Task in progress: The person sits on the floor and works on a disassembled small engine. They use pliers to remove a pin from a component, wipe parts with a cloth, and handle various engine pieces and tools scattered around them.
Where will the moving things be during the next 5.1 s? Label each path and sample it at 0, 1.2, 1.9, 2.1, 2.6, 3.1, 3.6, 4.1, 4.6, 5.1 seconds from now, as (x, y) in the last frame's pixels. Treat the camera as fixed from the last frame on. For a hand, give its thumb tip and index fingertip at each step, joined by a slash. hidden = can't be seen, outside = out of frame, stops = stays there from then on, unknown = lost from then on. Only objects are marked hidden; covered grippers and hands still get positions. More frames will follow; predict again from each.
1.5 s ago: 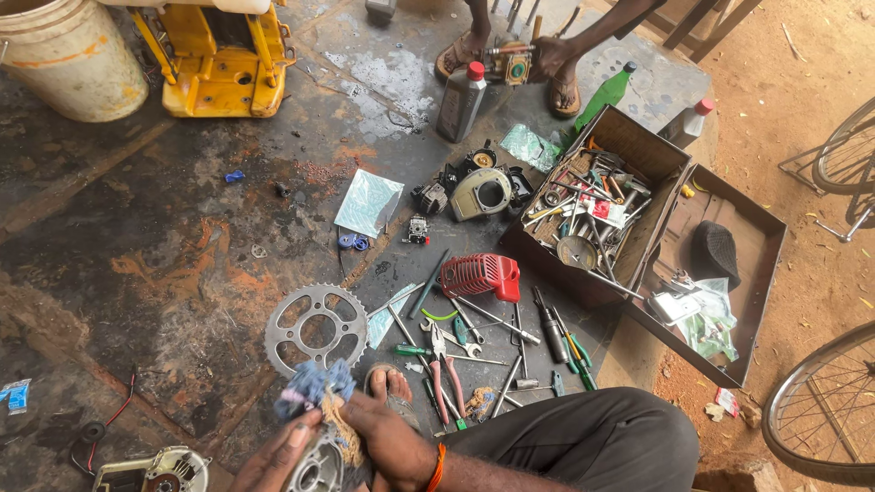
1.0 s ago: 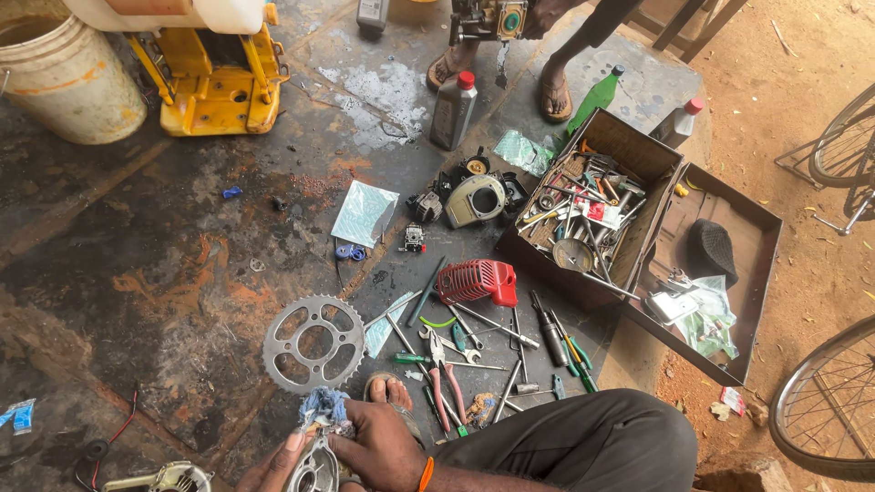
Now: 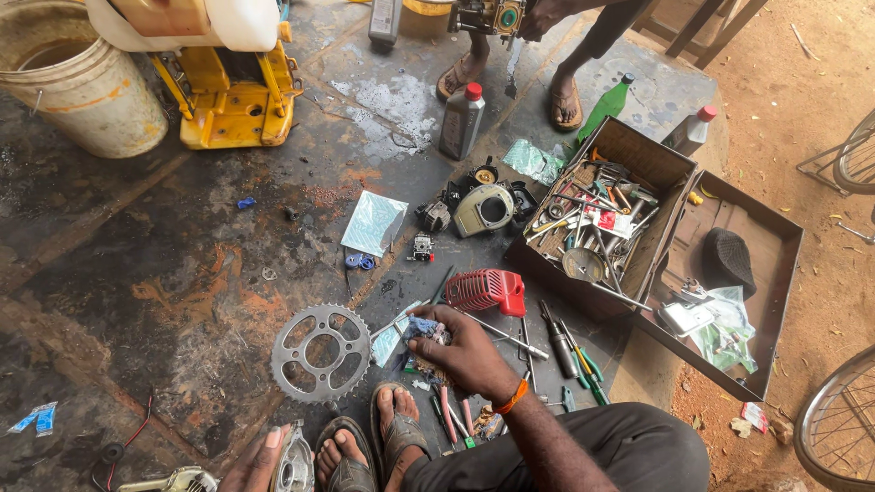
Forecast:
blue and tan rag: (425, 342) (352, 424) (313, 464) (305, 456) outside (352, 466) (299, 466) (330, 426) (352, 477) (328, 449)
small metal crankcase half: (293, 462) (304, 453) (278, 437) (281, 448) (270, 442) (279, 424) (276, 422) (283, 448) (294, 463) (306, 452)
left hand: (272, 430)/(283, 429) (259, 430)/(293, 427) (265, 444)/(275, 409) (267, 445)/(289, 419) (270, 451)/(267, 403) (258, 432)/(283, 398) (252, 436)/(282, 404) (224, 433)/(280, 414) (249, 435)/(300, 427) (262, 434)/(311, 434)
right hand: (414, 343)/(416, 323) (352, 431)/(345, 389) outside/(305, 450) (343, 481)/(303, 454) outside/(311, 455) (355, 436)/(334, 427) (306, 489)/(291, 458) (337, 451)/(327, 410) (345, 470)/(334, 447) (354, 461)/(335, 437)

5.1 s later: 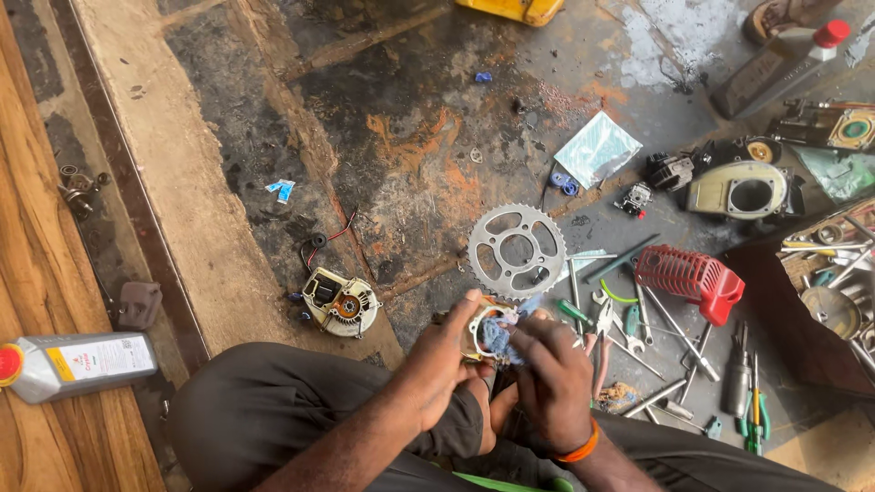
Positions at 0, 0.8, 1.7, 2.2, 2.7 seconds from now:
blue and tan rag: (507, 338) (556, 330) (591, 324) (630, 295) (581, 385)
small metal crankcase half: (488, 329) (479, 329) (493, 337) (478, 284) (487, 259)
left hand: (464, 293)/(493, 316) (460, 293)/(501, 317) (474, 313)/(489, 318) (491, 305)/(475, 276) (484, 253)/(474, 248)
right hand: (523, 361)/(520, 332) (569, 311)/(561, 305) (612, 307)/(576, 304) (633, 283)/(620, 298) (573, 369)/(570, 348)

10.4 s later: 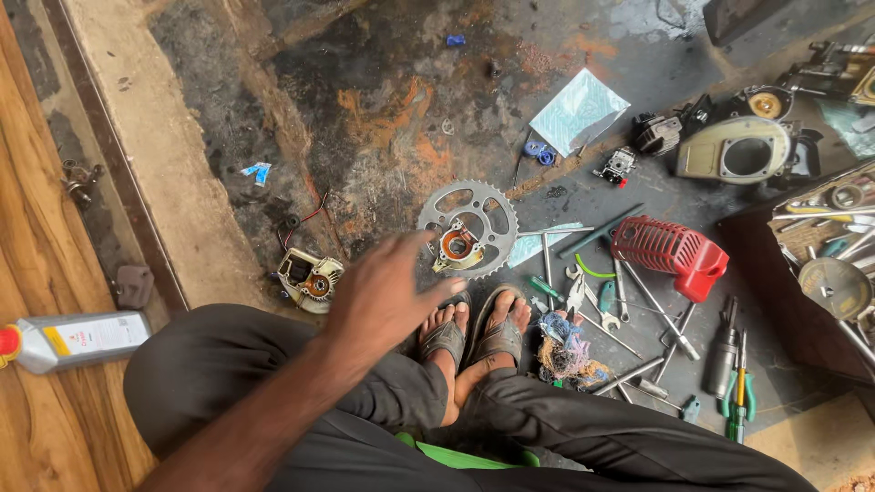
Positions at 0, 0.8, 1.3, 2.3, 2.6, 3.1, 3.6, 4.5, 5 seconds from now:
small metal crankcase half: (458, 246) (440, 292) (431, 290) (457, 305) (456, 308) (455, 307) (457, 306) stops
left hand: (454, 289)/(418, 233) (415, 270)/(449, 268) (436, 292)/(455, 276) (454, 319)/(459, 268) (455, 324)/(457, 281) (458, 322)/(456, 282) (456, 326)/(458, 272) (456, 314)/(457, 277) (456, 308)/(457, 275)

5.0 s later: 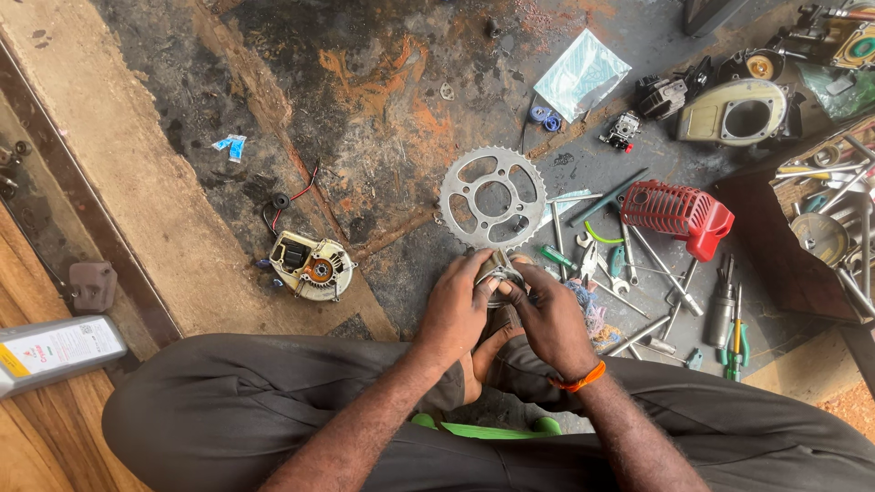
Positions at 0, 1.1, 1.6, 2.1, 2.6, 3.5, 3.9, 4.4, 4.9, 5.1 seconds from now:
small metal crankcase half: (499, 275) (505, 236) stops
red-handled pliers: (588, 264) (588, 264) (588, 264) (588, 264) (588, 264) (588, 264) (586, 265) (584, 267) (698, 236) (700, 248)
green T-handle driver: (617, 260) (617, 260) (617, 260) (617, 260) (617, 260) (629, 239) (510, 222) (494, 177) (517, 198) (521, 202)
left hand: (491, 283)/(488, 249) (471, 217)/(461, 211) (459, 204)/(453, 197) (446, 191)/(441, 187) (441, 191)/(436, 187) (490, 215)/(487, 206) (520, 238)/(536, 237) (495, 194)/(503, 188) (515, 215)/(518, 209) (517, 219)/(520, 211)
right hand: (504, 291)/(511, 268) (587, 245)/(590, 249) (661, 272)/(667, 272) (672, 272)/(678, 272) (645, 276)/(653, 270) (638, 260)/(637, 260) (566, 272)/(558, 267) (563, 279)/(594, 266) (704, 220)/(710, 221) (729, 225)/(702, 219)

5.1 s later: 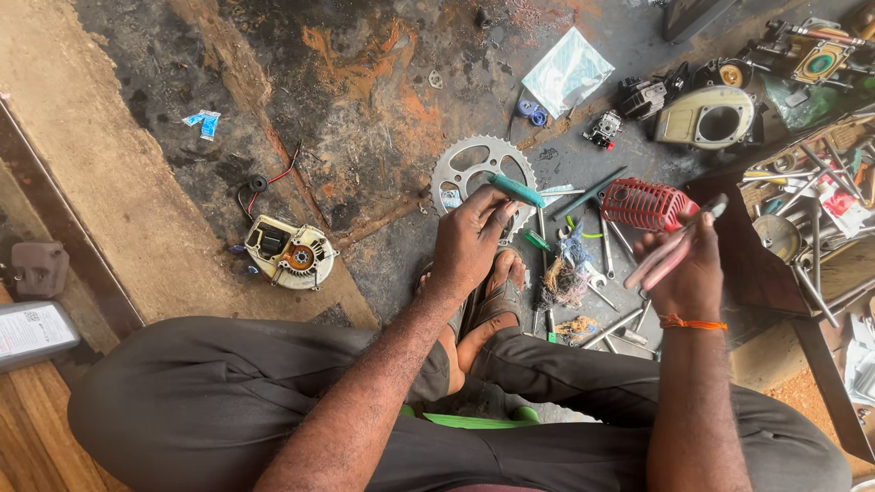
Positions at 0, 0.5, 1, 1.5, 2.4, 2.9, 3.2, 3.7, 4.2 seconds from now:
red-handled pliers: (677, 243) (625, 208) (539, 227) (602, 214) (596, 224) (585, 217) (588, 219) (583, 210) (527, 221)
green T-handle driver: (515, 191) (512, 213) (507, 213) (519, 215) (503, 209) (495, 195) (494, 196) (509, 207) (498, 206)
left hand: (510, 208)/(512, 200) (504, 225)/(504, 217) (492, 232)/(507, 218) (491, 232)/(502, 219) (487, 230)/(494, 215) (488, 214)/(488, 203) (490, 218)/(492, 203) (484, 226)/(495, 211) (484, 226)/(493, 216)
right hand: (706, 221)/(680, 215) (596, 259)/(639, 182) (552, 257)/(579, 200) (578, 265)/(619, 199) (578, 266)/(616, 199) (565, 260)/(602, 193) (570, 264)/(605, 200) (567, 263)/(605, 190) (545, 258)/(565, 193)

